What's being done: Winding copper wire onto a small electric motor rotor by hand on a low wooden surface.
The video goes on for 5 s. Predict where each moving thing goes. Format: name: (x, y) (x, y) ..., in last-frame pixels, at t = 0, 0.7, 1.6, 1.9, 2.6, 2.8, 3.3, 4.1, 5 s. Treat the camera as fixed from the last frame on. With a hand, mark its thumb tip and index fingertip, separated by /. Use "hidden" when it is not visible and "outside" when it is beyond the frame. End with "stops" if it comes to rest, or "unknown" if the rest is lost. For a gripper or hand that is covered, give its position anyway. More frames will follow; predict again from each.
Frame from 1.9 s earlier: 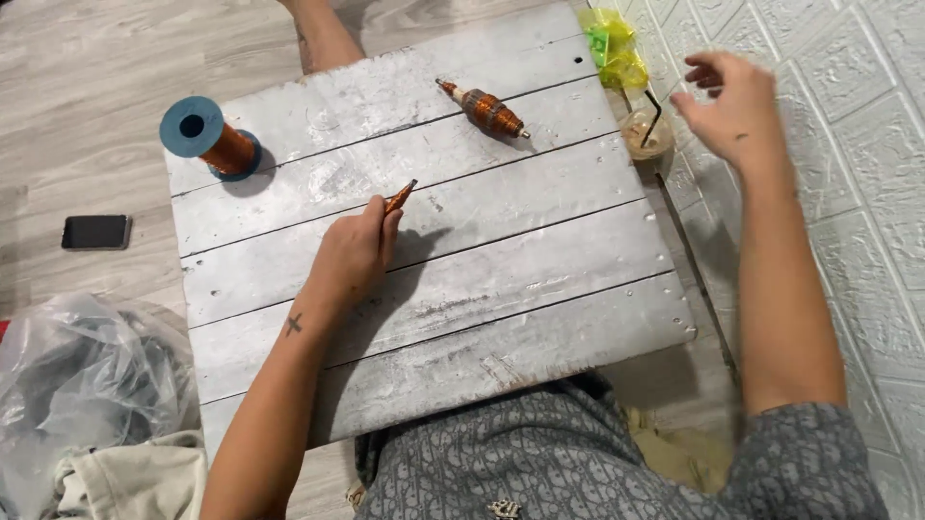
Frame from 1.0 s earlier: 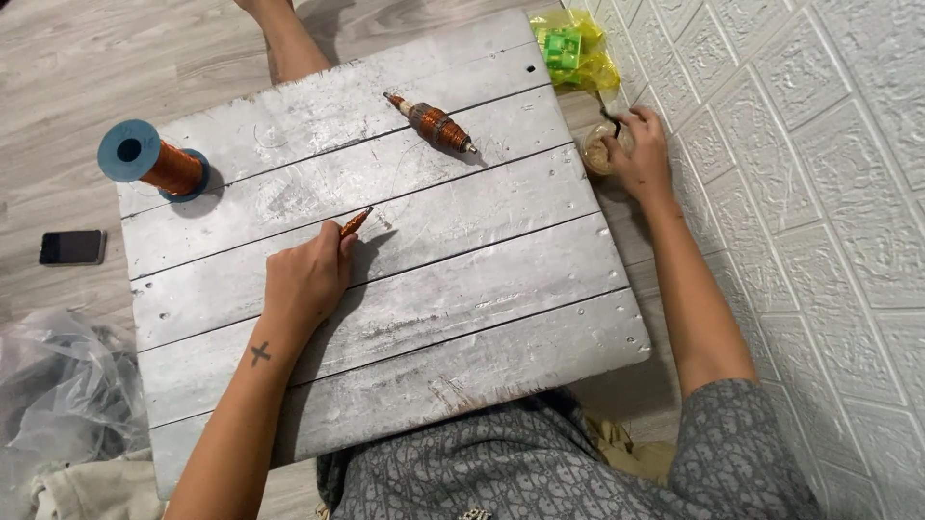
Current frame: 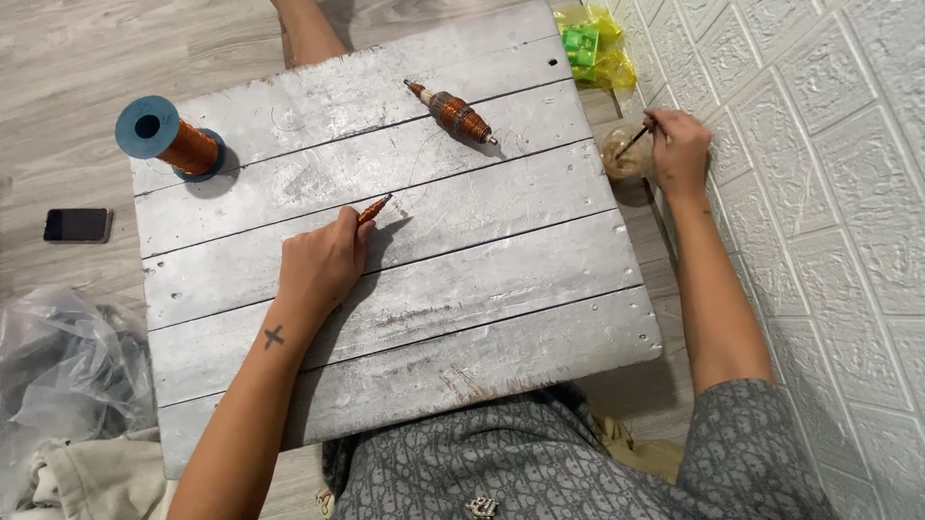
plastic cup of iced coffee with black straw: (626, 153) (626, 153) (670, 167) (718, 242) (654, 481) (648, 479) (665, 471) (621, 129) (603, 157)
right hand: (652, 114)/(641, 110) (645, 137)/(637, 133) (643, 196)/(683, 126) (678, 285)/(710, 193) outside/(619, 394) outside/(608, 401) outside/(623, 378) (601, 138)/(647, 86) (573, 393)/(573, 398)

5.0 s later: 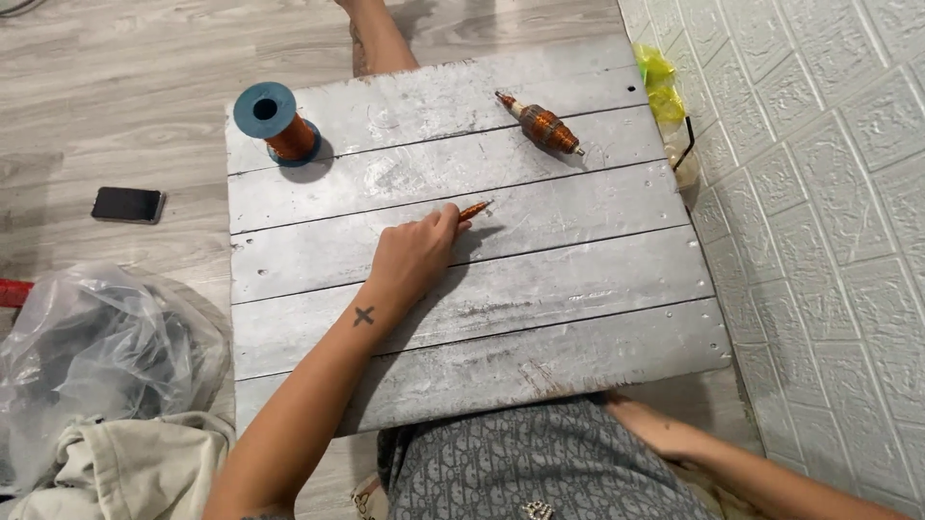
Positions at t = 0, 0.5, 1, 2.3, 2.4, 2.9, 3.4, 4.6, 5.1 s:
small slim copper-wound rotor: (468, 212) (470, 187) (459, 196) (461, 181) (462, 181) (436, 175) (380, 156) hidden hidden
large copper-wound motor armature: (543, 126) (543, 126) (543, 126) (543, 126) (542, 131) (545, 128) (532, 146) (571, 142) (592, 123)
left hand: (462, 225)/(449, 226) (462, 201)/(450, 205) (452, 217)/(448, 209) (460, 191)/(459, 210) (459, 192)/(457, 211) (439, 184)/(438, 207) (378, 166)/(380, 180) unknown
right hand: (602, 406)/(598, 412) (512, 211)/(505, 159) (464, 206)/(463, 215) (547, 148)/(555, 109) (539, 153)/(547, 110) (549, 138)/(562, 108) (539, 159)/(538, 115) (587, 155)/(580, 126) (594, 136)/(599, 112)

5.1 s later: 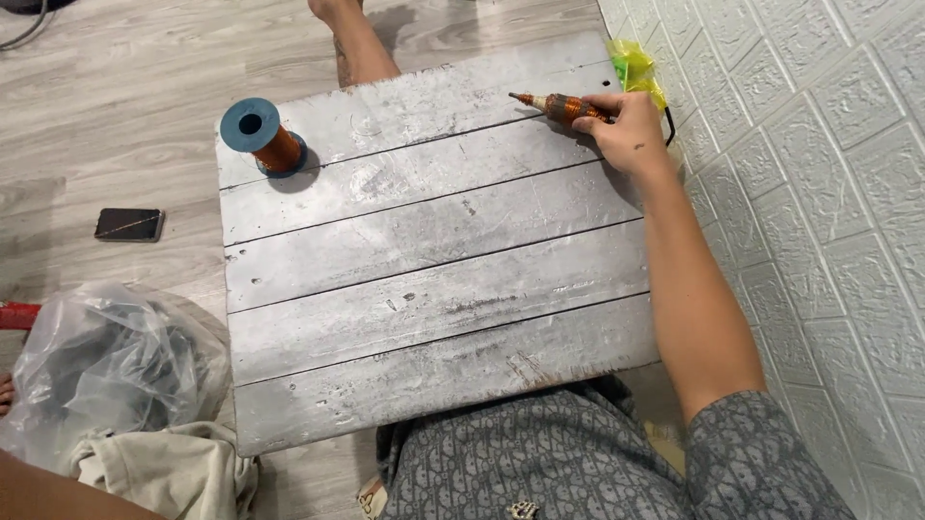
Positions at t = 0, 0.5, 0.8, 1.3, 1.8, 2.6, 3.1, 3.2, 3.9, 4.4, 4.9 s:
small slim copper-wound rotor: hidden hidden (83, 242) (404, 207) (426, 225) (448, 236) (434, 229) (433, 218) (466, 257) (447, 247) (427, 211)
right hand: (574, 123)/(577, 100) (566, 125)/(576, 96) (445, 187)/(430, 137) (431, 227)/(433, 254) (442, 227)/(450, 223) (451, 215)/(457, 214) (450, 224)/(455, 221) (447, 226)/(453, 223) (456, 214)/(460, 214) (453, 226)/(457, 224) (447, 227)/(449, 228)

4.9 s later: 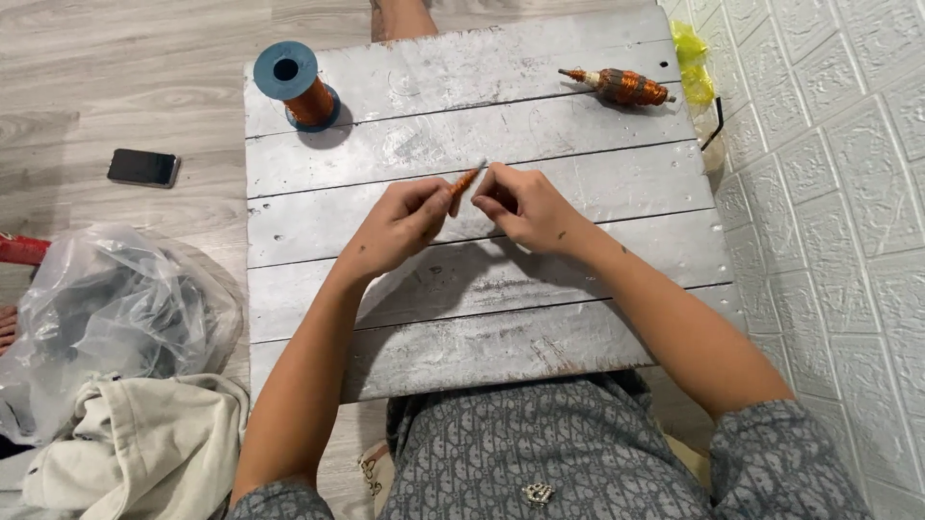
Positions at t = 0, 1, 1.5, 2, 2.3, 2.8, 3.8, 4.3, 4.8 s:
small slim copper-wound rotor: (462, 183) (478, 249) (462, 172) (484, 240) (452, 166) (466, 217) (450, 164) (451, 166) (467, 184)
left hand: (451, 198)/(455, 231) (469, 251)/(468, 267) (451, 185)/(462, 206) (474, 241)/(472, 258) (442, 181)/(451, 206) (464, 220)/(462, 234) (467, 181)/(471, 186) (468, 181)/(474, 186) (482, 191)/(486, 193)
right hand: (479, 203)/(482, 204) (485, 214)/(493, 213) (478, 215)/(488, 213) (487, 206)/(487, 205) (477, 207)/(482, 207) (479, 210)/(484, 211) (489, 183)/(492, 191) (479, 189)/(486, 198) (493, 179)/(497, 187)

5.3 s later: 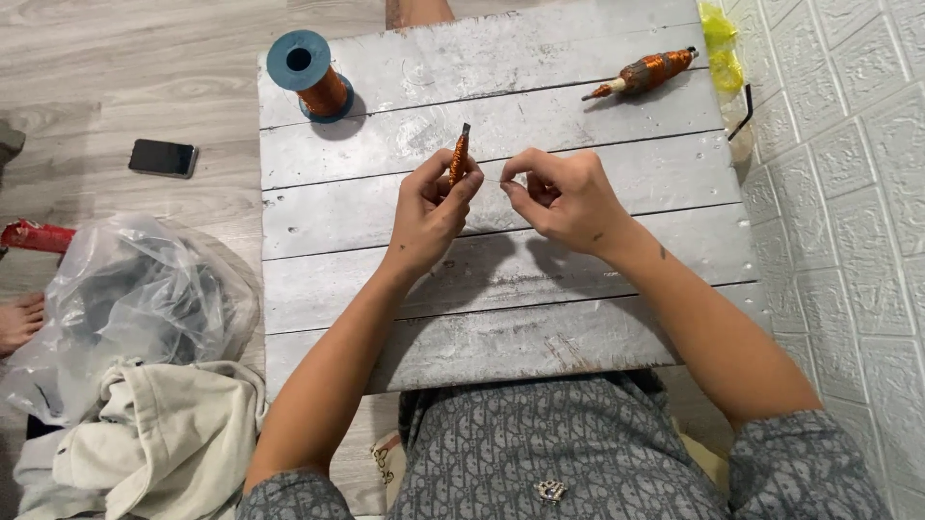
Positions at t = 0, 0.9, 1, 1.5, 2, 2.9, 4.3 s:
small slim copper-wound rotor: (458, 159) (469, 157) (469, 154) (460, 145) (489, 201) (475, 150) (496, 222)
left hand: (479, 174)/(482, 176) (467, 166)/(475, 186) (465, 165)/(474, 186) (457, 164)/(467, 185) (482, 219)/(482, 211) (465, 170)/(477, 174) (487, 224)/(475, 232)
right hand: (510, 181)/(502, 180) (491, 184)/(482, 184) (494, 181)/(481, 183) (497, 166)/(485, 174) (506, 177)/(499, 180) (506, 176)/(506, 178) (501, 187)/(502, 192)

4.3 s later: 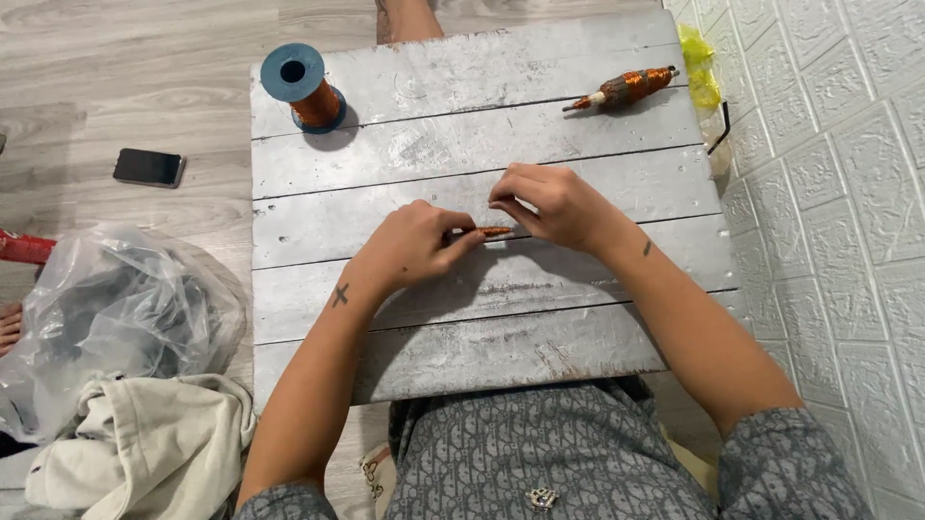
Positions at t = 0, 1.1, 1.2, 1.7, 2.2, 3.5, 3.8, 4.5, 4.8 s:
small slim copper-wound rotor: (488, 231) (462, 190) (459, 178) (490, 242) (470, 188) (449, 169) (494, 218) (518, 222) (498, 73)
large copper-wound motor armature: (626, 90) (626, 90) (626, 90) (626, 90) (626, 90) (644, 85) (629, 86) (568, 134) (563, 150)
left hand: (480, 232)/(468, 240) (454, 198)/(447, 215) (447, 186)/(446, 214) (477, 238)/(464, 261) (468, 191)/(465, 212) (449, 177)/(445, 196) (492, 229)/(476, 231) (516, 235)/(509, 226) (494, 99)/(479, 94)
right hand: (494, 196)/(494, 201) (480, 204)/(475, 206) (480, 205)/(474, 208) (483, 206)/(485, 210) (479, 210)/(475, 209) (643, 109)/(627, 89) (624, 115)/(611, 88) (575, 158)/(570, 105) (576, 166)/(555, 114)

